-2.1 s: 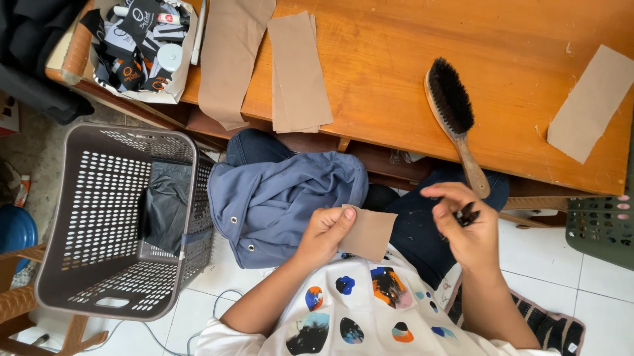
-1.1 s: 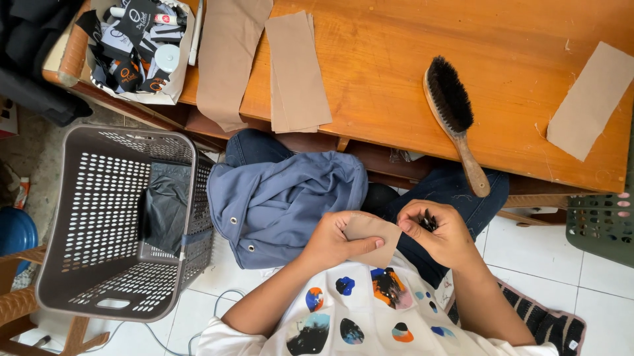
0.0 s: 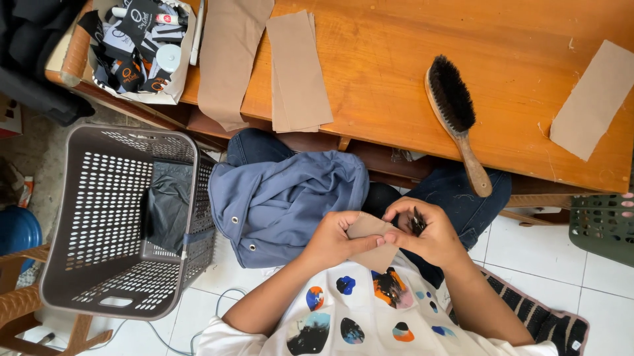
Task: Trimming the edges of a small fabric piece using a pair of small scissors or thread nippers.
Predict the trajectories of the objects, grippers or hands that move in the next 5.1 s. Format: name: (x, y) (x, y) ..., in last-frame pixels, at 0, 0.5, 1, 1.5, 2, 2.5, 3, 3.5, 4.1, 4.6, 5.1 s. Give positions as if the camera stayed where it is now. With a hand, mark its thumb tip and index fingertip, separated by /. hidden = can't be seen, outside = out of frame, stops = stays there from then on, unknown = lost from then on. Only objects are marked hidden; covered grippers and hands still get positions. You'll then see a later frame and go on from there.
small tan fabric piece: (373, 243) (376, 249) (377, 249) (378, 263) (349, 222) (372, 251) (386, 248) (403, 252) (378, 234) (387, 208) (364, 246)
black thread nippers: (416, 222) (413, 224) (423, 228) (426, 233) (462, 219) (412, 237) (434, 230) (438, 224) (437, 225) (416, 225) (416, 244)
left hand: (382, 242)/(380, 232) (372, 222)/(371, 246) (378, 236)/(375, 235) (380, 244)/(382, 243) (338, 197)/(345, 200) (372, 222)/(372, 230) (379, 222)/(382, 220) (399, 246)/(393, 232) (379, 234)/(376, 224) (378, 227)/(385, 229) (381, 261)/(376, 245)
right hand: (383, 237)/(389, 220) (391, 225)/(394, 236) (391, 230)/(394, 239) (409, 235)/(410, 250) (437, 209)/(435, 215) (381, 238)/(388, 244) (397, 232)/(402, 235) (403, 230)/(404, 216) (400, 226)/(403, 233) (382, 221)/(384, 215) (382, 243)/(385, 257)

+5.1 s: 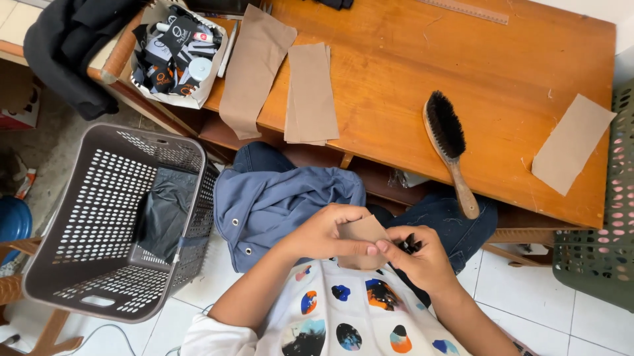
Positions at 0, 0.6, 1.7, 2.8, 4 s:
small tan fabric piece: (363, 241) (336, 255) (335, 239) (343, 252) (368, 227)
black thread nippers: (409, 244) (425, 243) (386, 270) (393, 251) (424, 213)
left hand: (377, 253)/(373, 240) (355, 234)/(347, 238) (349, 242)/(337, 234) (347, 251)/(347, 237) (375, 221)/(372, 216)
right hand: (379, 242)/(380, 255) (399, 235)/(389, 237) (398, 249)/(362, 268) (380, 261)/(374, 256) (392, 221)/(389, 209)

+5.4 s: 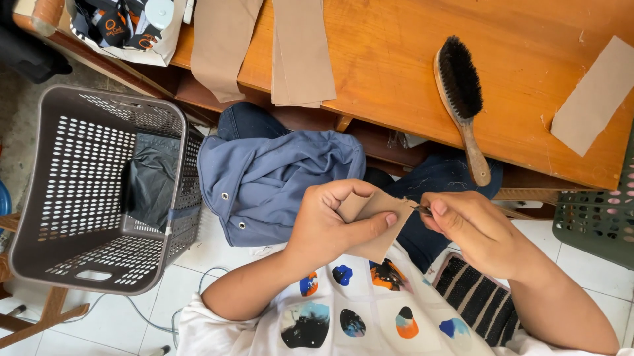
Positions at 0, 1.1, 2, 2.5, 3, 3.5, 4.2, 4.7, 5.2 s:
black thread nippers: (421, 209) (409, 208) (405, 206) (404, 204) (402, 206) (399, 203) (401, 206) (396, 203) (396, 204)
left hand: (393, 217)/(386, 208) (385, 216)/(385, 184) (383, 219)/(385, 186) stops
right hand: (434, 200)/(452, 232) (422, 200)/(437, 236) (417, 195)/(428, 242) (418, 194)/(428, 242) (411, 192)/(426, 238) (409, 194)/(422, 241) (408, 194)/(420, 236) (404, 194)/(417, 236) (403, 194)/(412, 236)

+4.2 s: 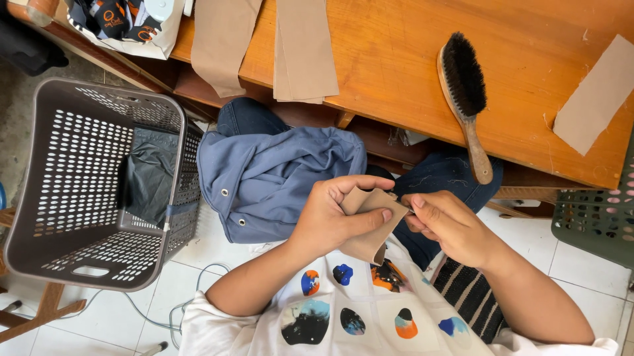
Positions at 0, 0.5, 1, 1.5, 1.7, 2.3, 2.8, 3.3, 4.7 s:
black thread nippers: (404, 204) (400, 200) (399, 201) (398, 200) (397, 200) (397, 199) (397, 196) (396, 198) (390, 202)
left hand: (392, 218)/(392, 186) (392, 219)/(393, 187) (391, 220)/(392, 188) (391, 220)/(392, 188) (391, 219)/(392, 189) (388, 219)/(391, 190) (384, 211)/(384, 197) (379, 202)/(370, 209) (380, 207)/(374, 215)
right hand: (412, 191)/(423, 234) (408, 191)/(420, 233) (407, 191)/(415, 234) (404, 192)/(416, 233) (404, 191)/(416, 234) (402, 191)/(415, 235) (406, 193)/(414, 237) (406, 192)/(413, 228) (403, 198)/(386, 228)

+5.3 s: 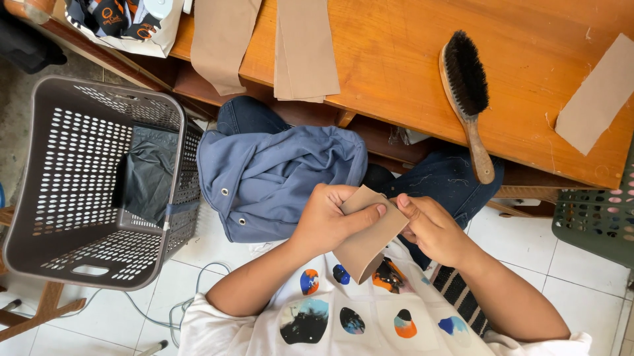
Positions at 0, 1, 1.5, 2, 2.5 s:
right hand: (404, 197)/(394, 235) (401, 196)/(378, 223) (399, 195)/(381, 226) (398, 193)/(384, 232) (395, 193)/(386, 229)

